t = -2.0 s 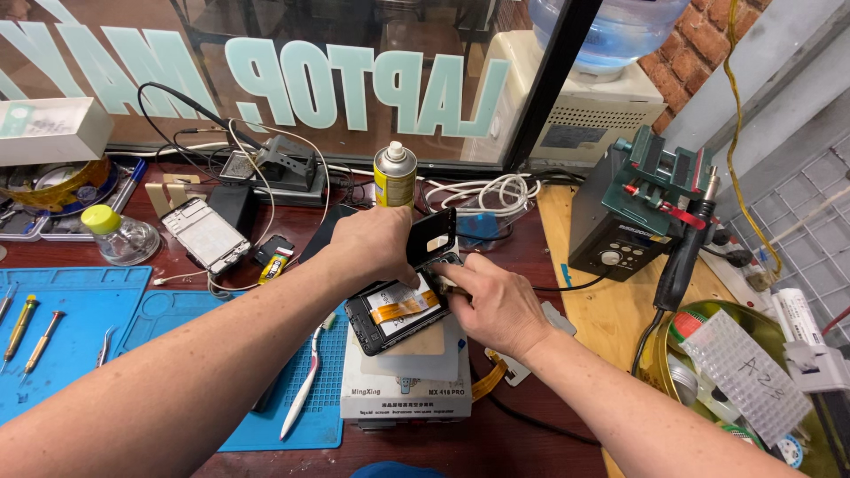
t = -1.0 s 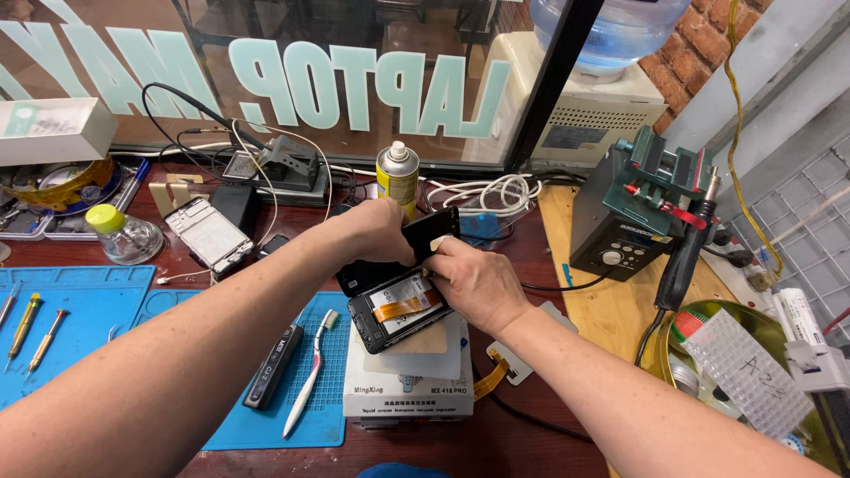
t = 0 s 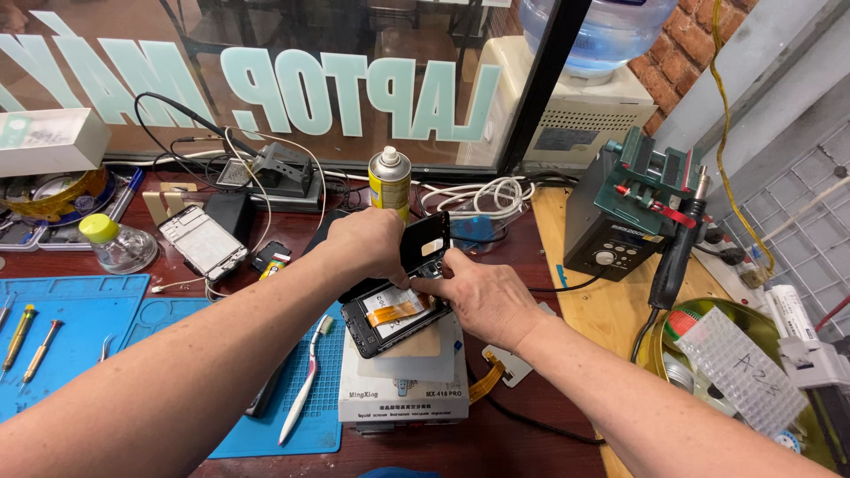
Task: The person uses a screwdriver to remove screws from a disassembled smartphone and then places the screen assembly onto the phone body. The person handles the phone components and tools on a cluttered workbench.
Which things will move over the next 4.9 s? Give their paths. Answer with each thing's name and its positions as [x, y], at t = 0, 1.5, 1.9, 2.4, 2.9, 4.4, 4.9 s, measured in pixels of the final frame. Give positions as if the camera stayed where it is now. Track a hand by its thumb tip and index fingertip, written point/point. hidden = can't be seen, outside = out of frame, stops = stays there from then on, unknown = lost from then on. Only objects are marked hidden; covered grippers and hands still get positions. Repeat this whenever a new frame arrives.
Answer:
black phone back cover: [418, 244] [418, 246] [417, 245] [414, 247] [387, 253] [330, 262] [330, 262]
small gold screwdriver: hidden hidden hidden hidden [470, 256] [380, 238] [406, 238]
left hand: [401, 294]/[389, 254] [409, 293]/[391, 257] [408, 292]/[391, 258] [407, 288]/[389, 254] [380, 254]/[395, 216] [241, 346]/[222, 321] [236, 314]/[234, 313]
right hand: [451, 299]/[414, 290] [457, 292]/[431, 279] [459, 293]/[435, 282] [458, 292]/[434, 279] [464, 262]/[463, 253] [362, 243]/[371, 237] [397, 248]/[405, 247]

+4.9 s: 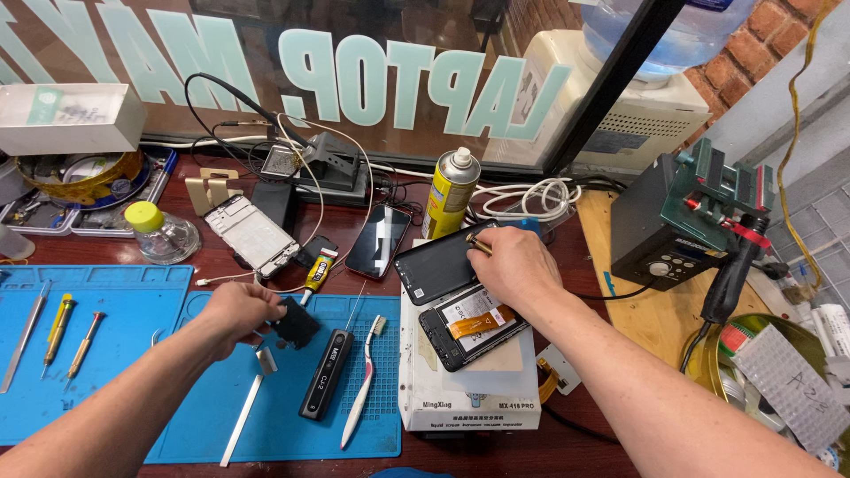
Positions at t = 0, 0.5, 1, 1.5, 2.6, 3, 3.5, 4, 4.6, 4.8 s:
black camera and motherboard cover plate: [295, 323] [417, 242] [486, 258] [505, 257] [518, 291] [524, 296] [523, 295] [528, 297] [523, 295] [522, 292]
small gold screwdriver: [479, 244] [468, 262] [541, 243] [562, 249] [565, 281] [561, 281] [560, 281] [542, 263] [559, 282] [553, 283]
left hand: [285, 312]/[282, 311] [383, 245]/[392, 233] [455, 263]/[465, 239] [462, 261]/[465, 243] [441, 273]/[436, 237] [517, 334]/[518, 289] [515, 336]/[513, 290] [517, 334]/[514, 291] [519, 325]/[510, 299] [522, 324]/[514, 288]
right hand: [472, 255]/[476, 253] [453, 224]/[441, 247] [520, 249]/[508, 248] [535, 260]/[532, 259] [539, 290]/[543, 295] [536, 290]/[545, 294] [534, 293]/[547, 292] [514, 272]/[520, 282] [533, 291]/[539, 291] [530, 294]/[545, 290]

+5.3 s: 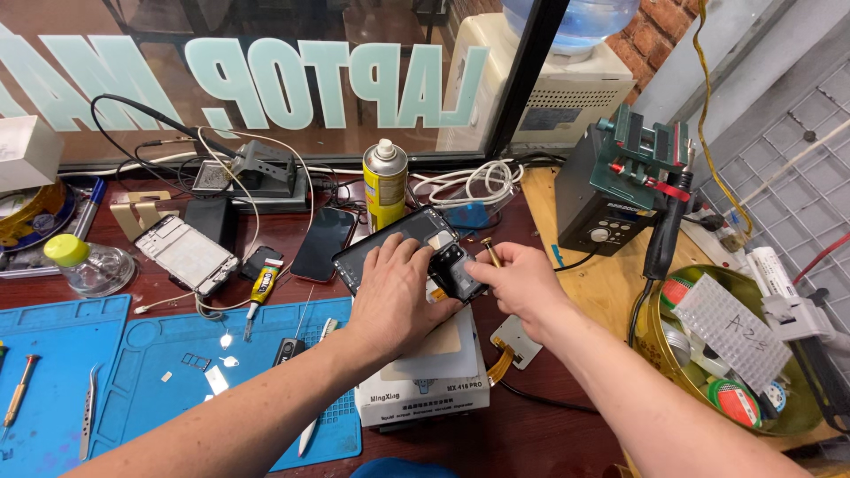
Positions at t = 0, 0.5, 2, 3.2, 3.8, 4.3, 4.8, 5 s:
black phone back cover: [388, 238] [388, 238] [388, 238] [388, 238] [388, 238] [396, 251] [376, 260] [378, 261]
black camera and motherboard cover plate: [457, 272] [459, 240] [509, 238] [499, 244] [497, 247] [480, 266] [472, 260] [471, 242]
small gold screwdriver: [493, 255] [499, 238] [547, 239] [535, 242] [524, 261] [509, 267] [501, 256] [505, 244]
opened smartphone body with orange flex cable: [440, 295] [440, 295] [440, 295] [440, 295] [440, 295] [415, 306] stops
left hand: [455, 310]/[430, 254] [431, 226]/[441, 234] [463, 329]/[448, 280] [473, 315]/[465, 273] [480, 316]/[469, 263] [359, 259]/[357, 249] [337, 270]/[340, 265] [340, 271]/[340, 266]
right hand: [469, 265]/[475, 267] [486, 247]/[484, 234] [527, 239]/[528, 241] [516, 244]/[518, 246] [513, 251]/[513, 261] [496, 268]/[501, 273] [488, 260]/[494, 266] [492, 250]/[493, 252]

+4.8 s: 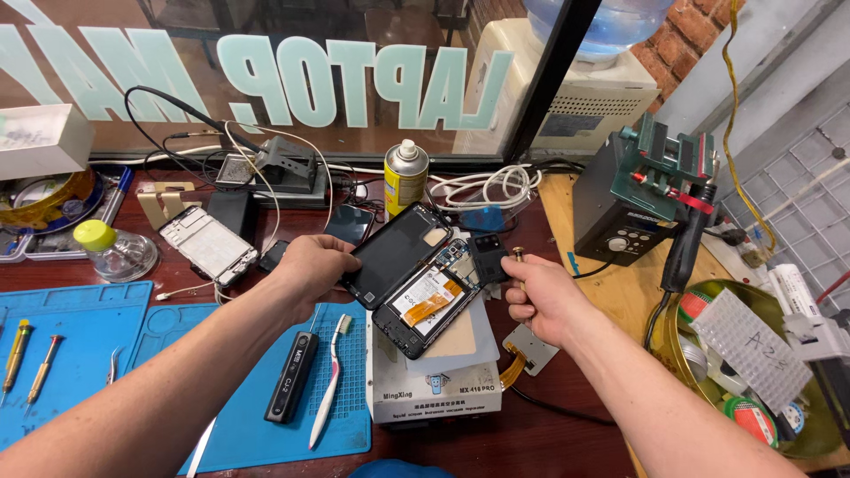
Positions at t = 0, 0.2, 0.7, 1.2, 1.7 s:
black camera and motherboard cover plate: [489, 259] [488, 241] [508, 221] [470, 255] [464, 262]
small gold screwdriver: [518, 256] [523, 245] [541, 219] [498, 240] [495, 244]
left hand: [356, 263]/[359, 259] [358, 264]/[358, 259] [369, 264]/[361, 256] [377, 268]/[365, 255] [379, 265]/[363, 248]
right hand: [505, 260]/[511, 266] [509, 250]/[510, 252] [525, 220]/[531, 223] [484, 254]/[487, 258] [477, 258]/[483, 265]

